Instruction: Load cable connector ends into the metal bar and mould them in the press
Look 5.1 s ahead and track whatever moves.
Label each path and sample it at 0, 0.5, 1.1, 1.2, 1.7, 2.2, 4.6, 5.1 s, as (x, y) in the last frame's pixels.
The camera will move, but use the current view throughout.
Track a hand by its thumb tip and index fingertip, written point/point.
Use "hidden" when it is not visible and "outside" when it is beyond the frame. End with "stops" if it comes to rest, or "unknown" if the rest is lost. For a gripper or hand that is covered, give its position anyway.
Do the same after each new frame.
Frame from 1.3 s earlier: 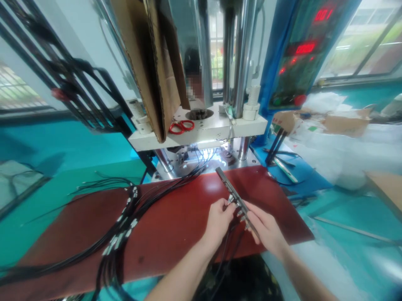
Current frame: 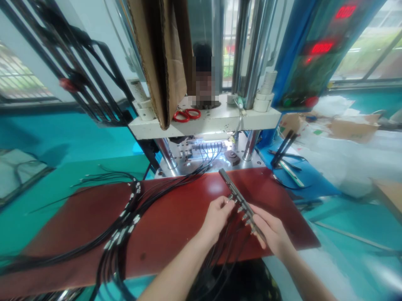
long metal connector bar: (241, 203) (238, 205) (239, 206) (238, 206) (240, 205) (239, 207) (218, 188) (218, 188)
bunch of black cables with connectors: (150, 201) (150, 201) (150, 201) (150, 201) (150, 201) (150, 201) (195, 175) (195, 174)
left hand: (234, 199)/(232, 208) (232, 200)/(228, 207) (228, 196)/(222, 205) (227, 195)/(222, 204) (219, 193)/(217, 199) (222, 198)/(219, 203) (204, 177)/(204, 174) (199, 175)/(203, 173)

